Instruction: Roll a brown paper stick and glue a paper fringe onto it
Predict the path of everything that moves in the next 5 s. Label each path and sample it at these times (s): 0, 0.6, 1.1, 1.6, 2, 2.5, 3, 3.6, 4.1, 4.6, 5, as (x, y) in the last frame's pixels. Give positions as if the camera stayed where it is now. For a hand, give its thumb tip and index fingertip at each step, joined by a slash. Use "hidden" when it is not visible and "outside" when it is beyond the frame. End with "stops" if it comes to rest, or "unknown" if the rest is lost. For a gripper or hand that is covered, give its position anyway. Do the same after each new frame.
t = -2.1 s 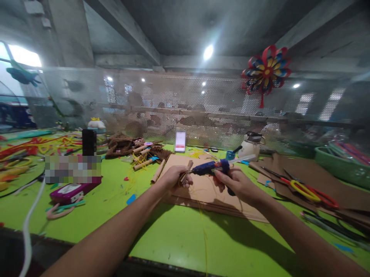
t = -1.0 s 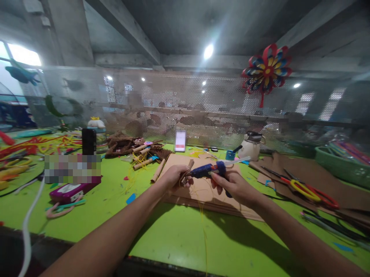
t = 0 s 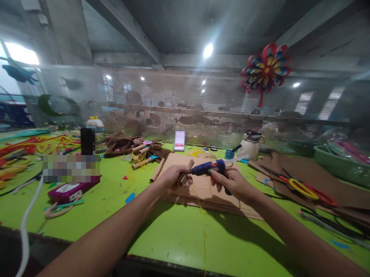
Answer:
blue hot glue gun: (209, 168) (210, 169) (209, 168) (209, 169) (208, 170) (207, 171) (206, 172) (206, 172) (205, 174) (230, 155) (214, 166)
thin yellow string: (201, 207) (201, 207) (201, 208) (202, 208) (202, 209) (202, 210) (202, 210) (202, 209) (201, 210) (201, 210) (200, 216)
right hand: (212, 173)/(213, 186) (212, 173)/(215, 187) (211, 173)/(214, 186) (211, 174)/(213, 188) (210, 175)/(213, 189) (211, 175)/(212, 189) (209, 176)/(211, 191) (210, 176)/(210, 191) (210, 177)/(211, 192) (226, 157)/(224, 167) (213, 172)/(211, 168)

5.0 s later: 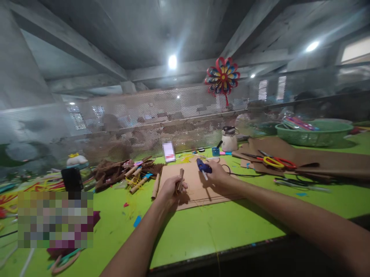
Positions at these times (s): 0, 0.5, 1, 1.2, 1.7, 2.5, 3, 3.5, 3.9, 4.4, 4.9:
brown paper stick with fringe: (180, 182) (179, 177) (182, 175) (183, 174) (183, 175) (186, 174) (185, 175) (185, 174) (188, 175) (186, 176) (185, 173)
blue hot glue gun: (204, 167) (197, 176) (208, 172) stops
thin yellow string: (205, 214) (199, 217) (195, 215) (195, 213) (196, 214) (198, 211) stops
left hand: (182, 177)/(184, 180) (181, 173)/(183, 177) (184, 172)/(185, 177) (185, 171)/(187, 174) (184, 172)/(186, 175) (191, 174)/(188, 177) (189, 175)/(186, 177) (190, 174)/(188, 176) (191, 174)/(189, 178) (191, 174)/(188, 180) (187, 172)/(186, 175)
right hand: (205, 173)/(203, 170) (201, 171)/(198, 173) (181, 184)/(188, 186) (182, 184)/(186, 188) (185, 184)/(187, 188) (189, 183)/(191, 186) (189, 188)/(189, 188) (188, 185)/(191, 187) (188, 181)/(191, 187) (188, 186)/(189, 188) (189, 190)/(188, 186)

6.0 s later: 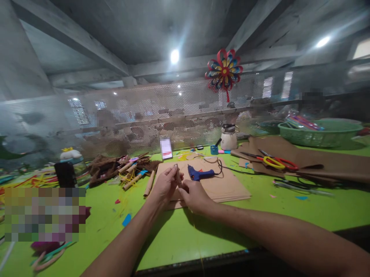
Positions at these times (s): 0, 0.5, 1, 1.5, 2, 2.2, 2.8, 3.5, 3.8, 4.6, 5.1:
brown paper stick with fringe: (178, 176) (176, 179) (185, 167) (185, 168) (174, 164) (180, 168) (188, 172) (188, 172) (187, 172) (187, 172) (184, 170)
thin yellow string: (191, 219) (193, 223) (194, 214) (195, 214) (193, 195) (197, 191) (196, 197) (195, 197) (195, 198) stops
left hand: (178, 167)/(179, 171) (174, 165)/(176, 168) (173, 168)/(174, 170) (186, 171)/(188, 170) (173, 167)/(177, 167) (179, 170)/(183, 169) (189, 177)/(195, 179) (187, 176)/(191, 180) (188, 176)/(191, 180) (187, 176)/(191, 179) (186, 175)/(188, 178)
right hand: (180, 190)/(181, 194) (180, 192)/(179, 195) (186, 177)/(185, 179) (185, 179)/(185, 182) (191, 165)/(190, 174) (197, 153)/(199, 161) (192, 162)/(190, 164) (191, 169)/(195, 175) (192, 169)/(195, 175) (194, 170)/(194, 177) (194, 166)/(194, 170)

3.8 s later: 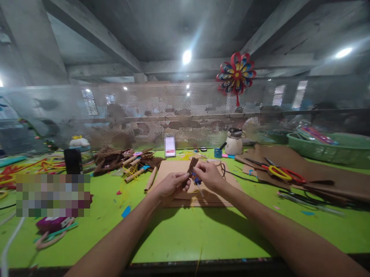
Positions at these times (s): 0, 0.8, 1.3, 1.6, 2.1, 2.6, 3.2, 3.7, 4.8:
brown paper stick with fringe: (190, 171) (190, 171) (187, 169) (189, 171) (190, 171) (190, 171) (187, 170) (182, 169) (191, 170)
thin yellow string: (195, 199) (195, 199) (193, 199) (195, 198) (195, 199) (194, 200) (194, 200) (200, 229) (195, 205)
left hand: (190, 175)/(193, 180) (189, 176)/(193, 179) (188, 174)/(190, 177) (190, 176)/(192, 179) (191, 176)/(192, 181) (191, 177)/(192, 182) (188, 175)/(190, 177) (185, 171)/(188, 173) (194, 180)/(194, 181)
right hand: (194, 168)/(197, 175) (196, 171)/(196, 177) (197, 166)/(197, 170) (194, 169)/(194, 175) (198, 172)/(197, 177) (198, 173)/(198, 177) (198, 175)/(199, 179) (196, 221)/(196, 229) (189, 172)/(191, 174)

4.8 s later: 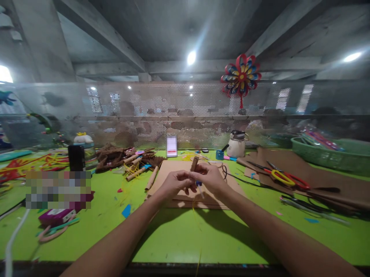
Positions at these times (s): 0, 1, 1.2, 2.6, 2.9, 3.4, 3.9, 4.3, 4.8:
brown paper stick with fringe: (193, 171) (194, 176) (195, 176) (186, 171) (190, 175) (193, 178) (189, 167) (187, 166) (178, 165)
thin yellow string: (195, 206) (195, 208) (195, 207) (193, 197) (197, 198) (198, 200) (198, 198) (193, 194) (185, 201)
left hand: (195, 181)/(195, 182) (193, 179)/(193, 185) (193, 179)/(193, 184) (184, 170)/(193, 176) (188, 175)/(196, 181) (190, 178)/(195, 186) (187, 170)/(194, 173) (186, 170)/(192, 173) (179, 167)/(180, 170)
right hand: (191, 173)/(192, 175) (209, 167)/(201, 166) (207, 168)/(204, 169) (204, 159)/(206, 163) (208, 156)/(211, 160) (207, 161)/(209, 165) (203, 161)/(204, 167) (190, 182)/(187, 187) (196, 204)/(194, 207)

